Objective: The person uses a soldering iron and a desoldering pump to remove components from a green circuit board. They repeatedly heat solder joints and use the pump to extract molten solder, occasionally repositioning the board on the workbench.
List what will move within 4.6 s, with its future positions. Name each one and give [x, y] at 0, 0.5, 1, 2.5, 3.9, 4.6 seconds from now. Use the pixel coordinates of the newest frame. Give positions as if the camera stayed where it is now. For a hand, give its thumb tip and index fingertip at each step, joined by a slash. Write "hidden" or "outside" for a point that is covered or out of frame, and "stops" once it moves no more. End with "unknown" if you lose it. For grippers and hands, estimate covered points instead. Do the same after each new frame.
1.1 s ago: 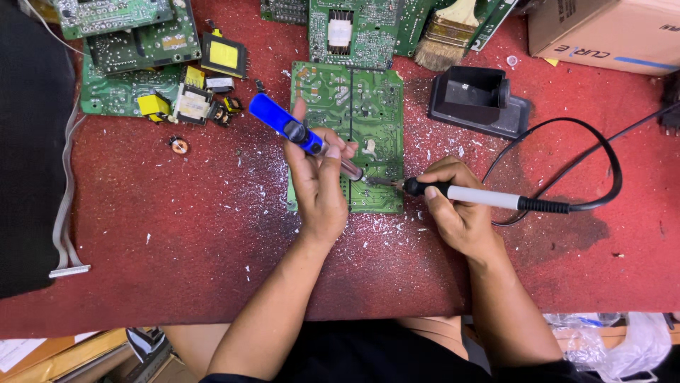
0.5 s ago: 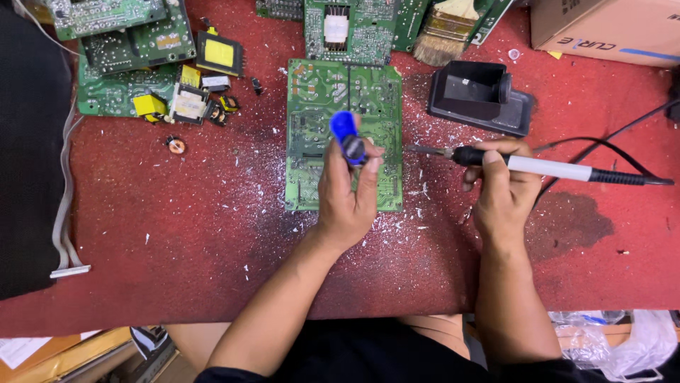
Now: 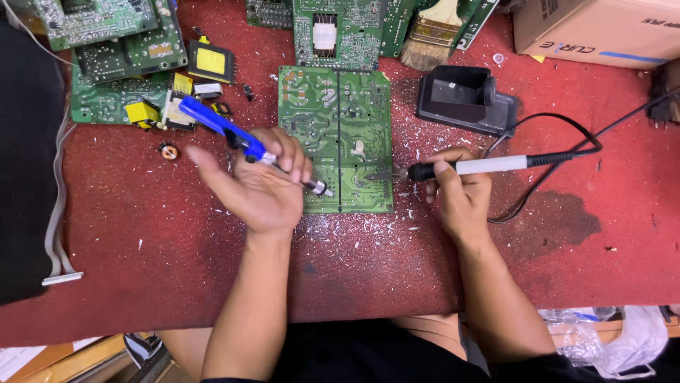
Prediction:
blue and silver desoldering pump: [258, 152] [260, 159] [275, 141] [391, 174] [276, 164] [279, 136]
white and black soldering iron: [473, 166] [461, 170] [461, 173] [514, 160] [463, 164] [460, 169]
left hand: [191, 162]/[276, 155] [206, 139]/[269, 166] [255, 141]/[291, 124] [388, 185]/[391, 152] [246, 139]/[258, 108] [289, 135]/[277, 106]
right hand: [440, 163]/[429, 160] [427, 166]/[417, 162] [427, 173]/[417, 170] [486, 151]/[474, 149] [430, 163]/[420, 160] [425, 169]/[416, 163]

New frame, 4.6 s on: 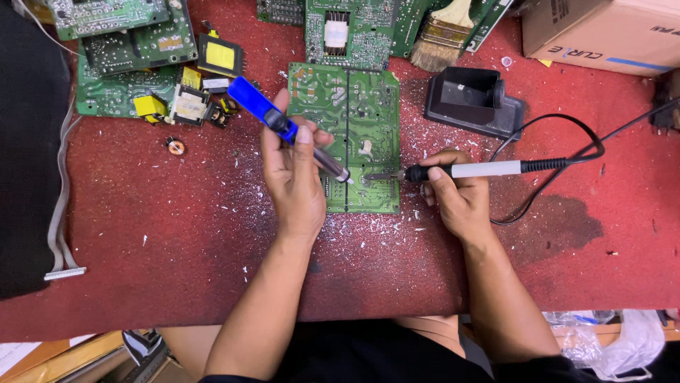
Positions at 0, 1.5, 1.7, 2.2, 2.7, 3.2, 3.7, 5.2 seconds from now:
blue and silver desoldering pump: [291, 133] [304, 139] [305, 139] [320, 143] [290, 145] [302, 170] [229, 149] [195, 144]
white and black soldering iron: [469, 170] [465, 181] [465, 180] [479, 160] [477, 162] [473, 162] [477, 161] [506, 46]
green circuit board with black stripe: [343, 137] [343, 137] [343, 137] [343, 137] [343, 137] [343, 137] [343, 137] [348, 72]
left hand: [301, 132]/[290, 102] [303, 143]/[295, 111] [305, 145]/[296, 110] [330, 153]/[322, 113] [269, 139]/[302, 116] [250, 129]/[307, 170] [187, 126]/[184, 86] [136, 137]/[163, 108]
right hand: [433, 169]/[424, 164] [435, 177]/[419, 171] [435, 176]/[420, 171] [454, 158]/[436, 156] [448, 159]/[432, 159] [444, 162]/[429, 161] [451, 160]/[433, 156] [419, 25]/outside

